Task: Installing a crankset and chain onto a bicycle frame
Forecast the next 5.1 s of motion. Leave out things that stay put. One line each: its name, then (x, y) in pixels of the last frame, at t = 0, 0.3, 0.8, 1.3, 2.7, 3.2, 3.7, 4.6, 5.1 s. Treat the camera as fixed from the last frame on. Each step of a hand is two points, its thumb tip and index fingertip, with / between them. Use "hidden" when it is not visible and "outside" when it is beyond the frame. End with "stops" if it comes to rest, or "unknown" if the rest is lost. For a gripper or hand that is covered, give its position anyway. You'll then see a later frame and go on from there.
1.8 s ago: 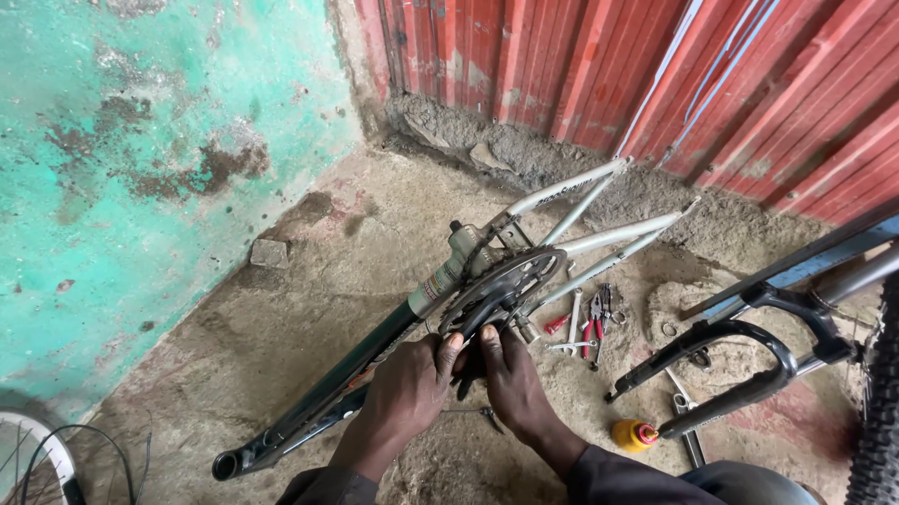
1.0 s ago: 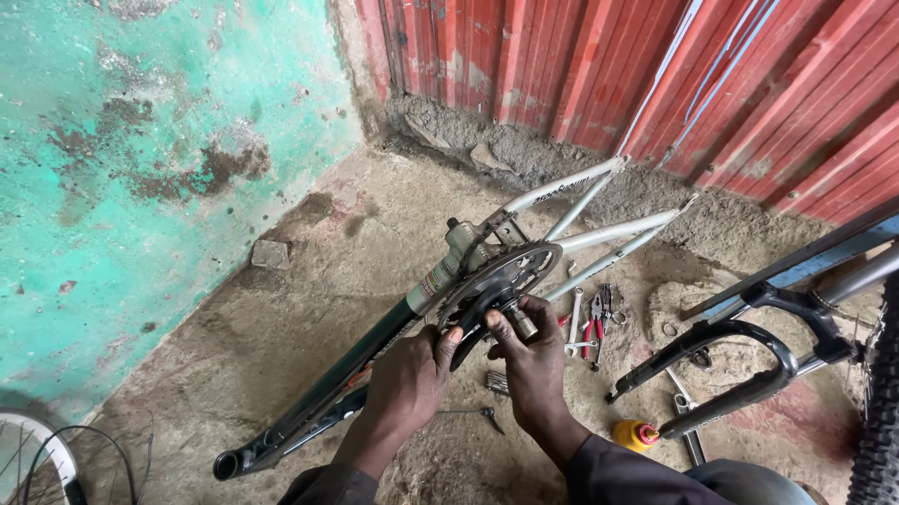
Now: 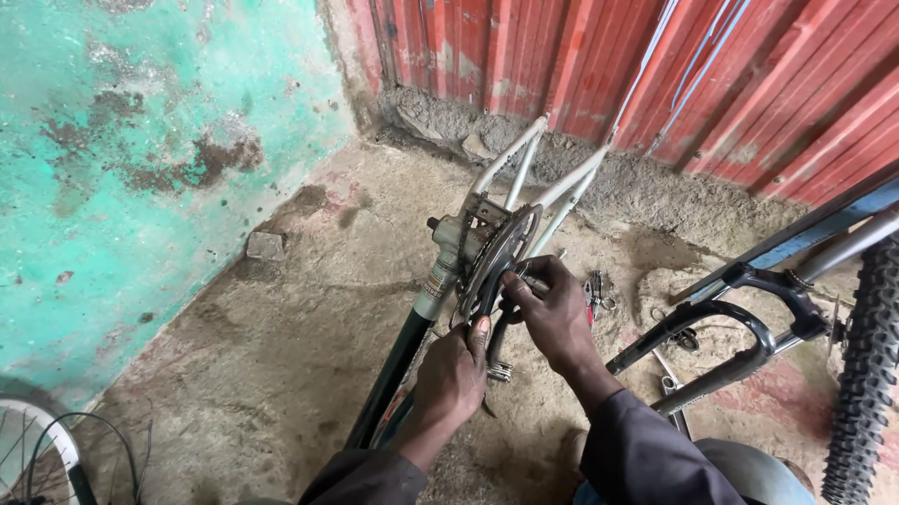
left hand: (484, 318)/(482, 345) (483, 319)/(491, 354) (480, 313)/(486, 343) (484, 315)/(489, 368) (494, 322)/(497, 358) (494, 323)/(498, 360) (495, 326)/(504, 357) (493, 323)/(495, 362) (491, 322)/(490, 371)
right hand: (504, 274)/(518, 277) (512, 282)/(524, 268) (514, 279)/(516, 303) (524, 296)/(497, 329) (532, 304)/(512, 336) (535, 305)/(508, 333) (540, 307)/(515, 340) (531, 289)/(517, 304) (531, 287)/(520, 291)

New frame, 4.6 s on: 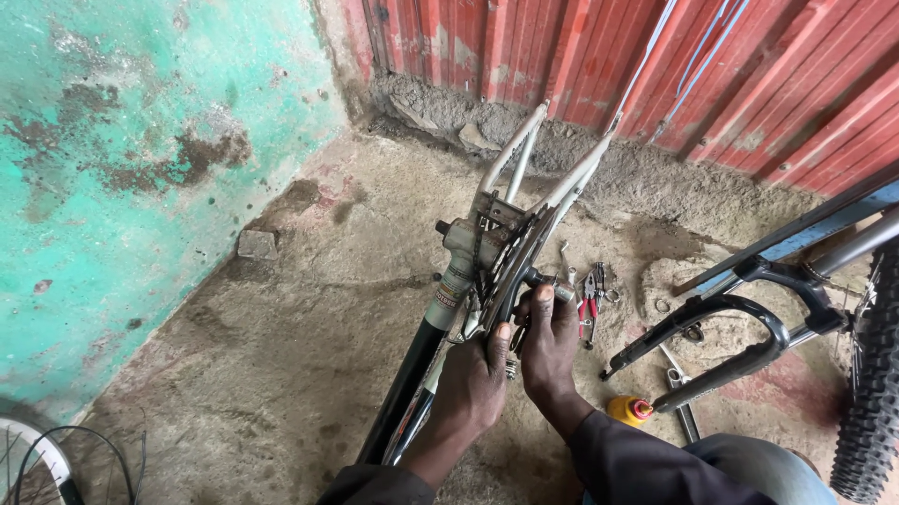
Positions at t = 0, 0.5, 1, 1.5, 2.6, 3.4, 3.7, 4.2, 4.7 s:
left hand: (507, 324)/(508, 363) (504, 323)/(503, 374) (504, 323)/(504, 368) (503, 324)/(502, 369) (508, 329)/(500, 382) (497, 321)/(496, 369) (499, 323)/(496, 373) (497, 320)/(495, 373) (506, 326)/(504, 378)
right hand: (545, 288)/(530, 303) (546, 285)/(533, 290) (555, 293)/(518, 300) (528, 279)/(537, 286) (545, 285)/(546, 283) (525, 286)/(538, 271) (526, 279)/(540, 274) (532, 291)/(543, 273) (558, 307)/(530, 299)

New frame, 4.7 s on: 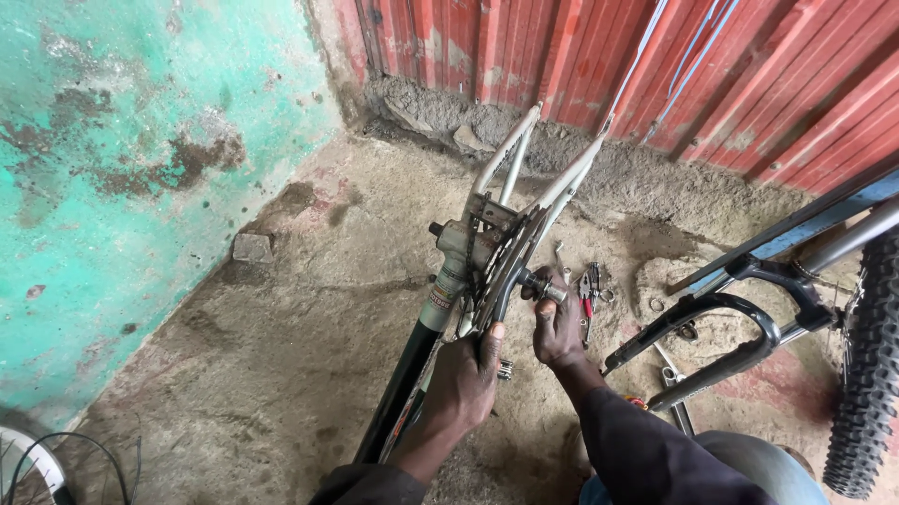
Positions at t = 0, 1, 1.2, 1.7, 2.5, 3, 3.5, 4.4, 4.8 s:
left hand: (499, 325)/(498, 377) (501, 328)/(499, 380) (502, 330)/(500, 379) (502, 330)/(493, 382) (501, 331)/(497, 376) (506, 330)/(500, 378) (501, 326)/(499, 367) (498, 319)/(498, 362) (494, 317)/(497, 356)
right hand: (550, 306)/(523, 299) (545, 308)/(528, 304) (544, 306)/(534, 304) (545, 300)/(532, 301) (544, 305)/(528, 304) (545, 312)/(531, 328) (542, 301)/(520, 344) (540, 294)/(517, 344) (540, 290)/(518, 342)

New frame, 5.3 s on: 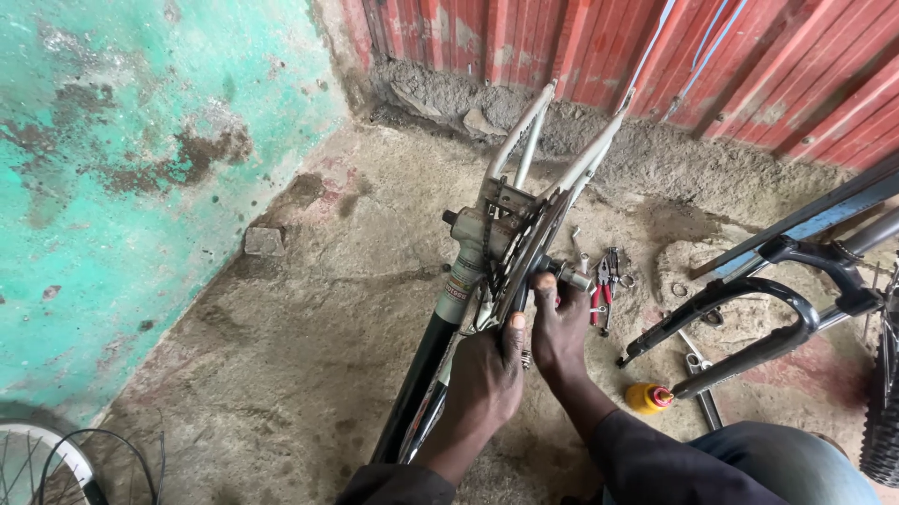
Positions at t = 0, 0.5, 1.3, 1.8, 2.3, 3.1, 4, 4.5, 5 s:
left hand: (522, 313)/(521, 366) (507, 309)/(509, 360) (508, 309)/(501, 366) (519, 316)/(510, 374) (517, 314)/(512, 367) (516, 312)/(512, 371) (510, 309)/(510, 359) (509, 310)/(504, 362) (518, 314)/(509, 375)
right hand: (546, 273)/(527, 276) (525, 275)/(545, 255) (555, 290)/(529, 286) (566, 294)/(551, 311) (562, 295)/(541, 317) (563, 289)/(542, 333) (552, 269)/(555, 260) (529, 268)/(549, 256) (546, 280)/(552, 264)

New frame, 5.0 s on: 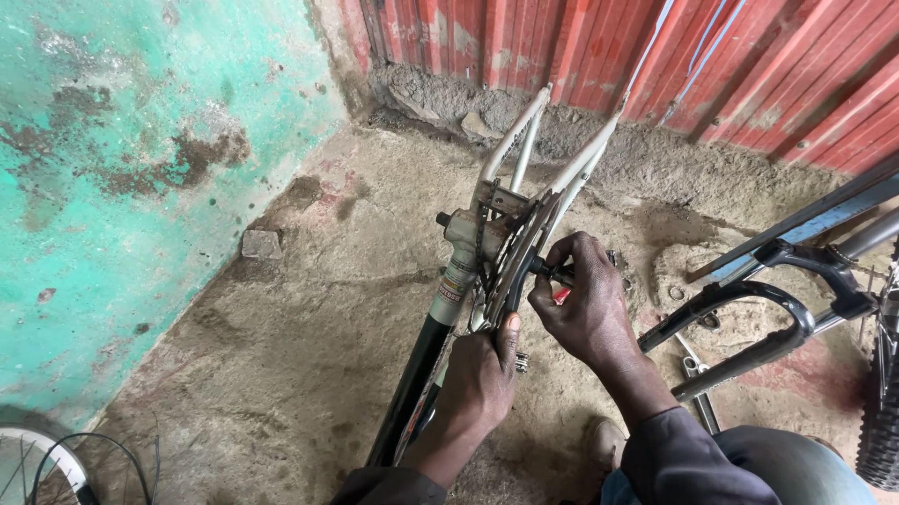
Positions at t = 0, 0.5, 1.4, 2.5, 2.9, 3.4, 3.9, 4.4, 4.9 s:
grey and black bicycle frame: (461, 267) (453, 263) (453, 265) (455, 271) (457, 270) (455, 266) (453, 264) (446, 261) (443, 260)
crankset with black crank arm: (518, 260) (511, 253) (511, 258) (513, 263) (516, 262) (512, 260) (511, 256) (504, 250) (501, 249)
crank puller wrench with black handle: (556, 274) (554, 268) (555, 273) (555, 277) (557, 279) (555, 274) (556, 271) (547, 266) (534, 267)
left hand: (517, 316)/(508, 377) (505, 310)/(502, 370) (505, 312)/(495, 376) (506, 318)/(500, 380) (510, 319)/(502, 378) (507, 315)/(499, 369) (507, 312)/(502, 370) (497, 305)/(503, 352) (494, 303)/(495, 356)
right hand: (545, 283)/(551, 266) (532, 280)/(546, 258) (551, 295)/(545, 255) (553, 296)/(554, 263) (553, 296)/(550, 288) (556, 284)/(547, 312) (556, 271)/(542, 324) (549, 257)/(529, 320) (507, 270)/(522, 251)

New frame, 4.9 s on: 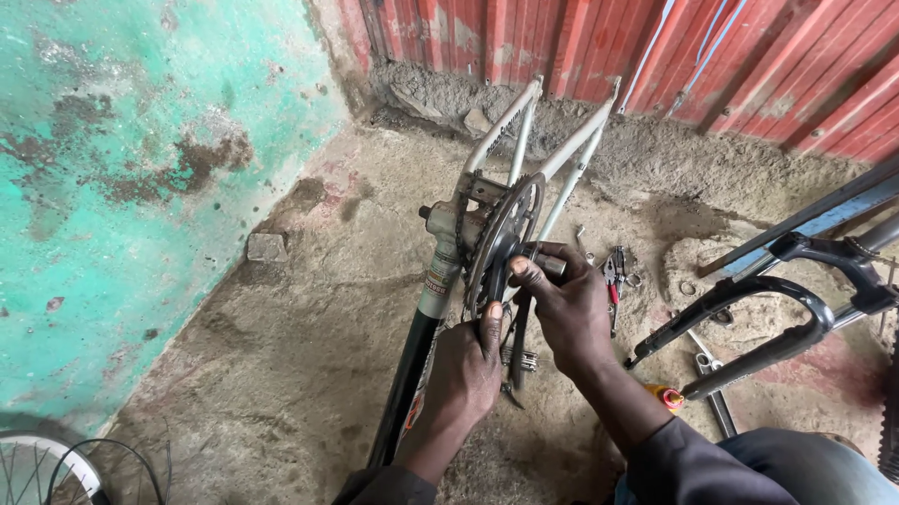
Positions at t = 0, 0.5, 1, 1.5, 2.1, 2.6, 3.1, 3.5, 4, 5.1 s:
grey and black bicycle frame: (444, 261) (447, 262) (446, 263) (445, 263) (441, 261) (444, 264) (460, 274) (463, 276) (463, 273) (455, 267)
crankset with black crank arm: (503, 248) (506, 248) (502, 259) (499, 260) (500, 247) (505, 251) (521, 264) (524, 266) (522, 265) (516, 256)
crank puller wrench with black handle: (537, 267) (544, 262) (546, 265) (543, 263) (542, 261) (547, 264) (563, 278) (566, 280) (565, 280) (559, 271)
left hand: (497, 304)/(499, 358) (501, 306)/(495, 364) (483, 313)/(511, 334) (460, 282)/(514, 311) (494, 317)/(506, 358) (500, 317)/(500, 370) (511, 329)/(512, 384) (514, 331)/(515, 386) (514, 330)/(519, 381) (499, 319)/(508, 344)
right hand: (509, 269)/(524, 250) (524, 270)/(528, 249) (527, 272)/(541, 253) (522, 270)/(541, 254) (535, 275)/(536, 259) (553, 280)/(536, 239) (567, 296)/(562, 262) (568, 299)/(564, 270) (569, 298)/(554, 296) (553, 289)/(525, 333)

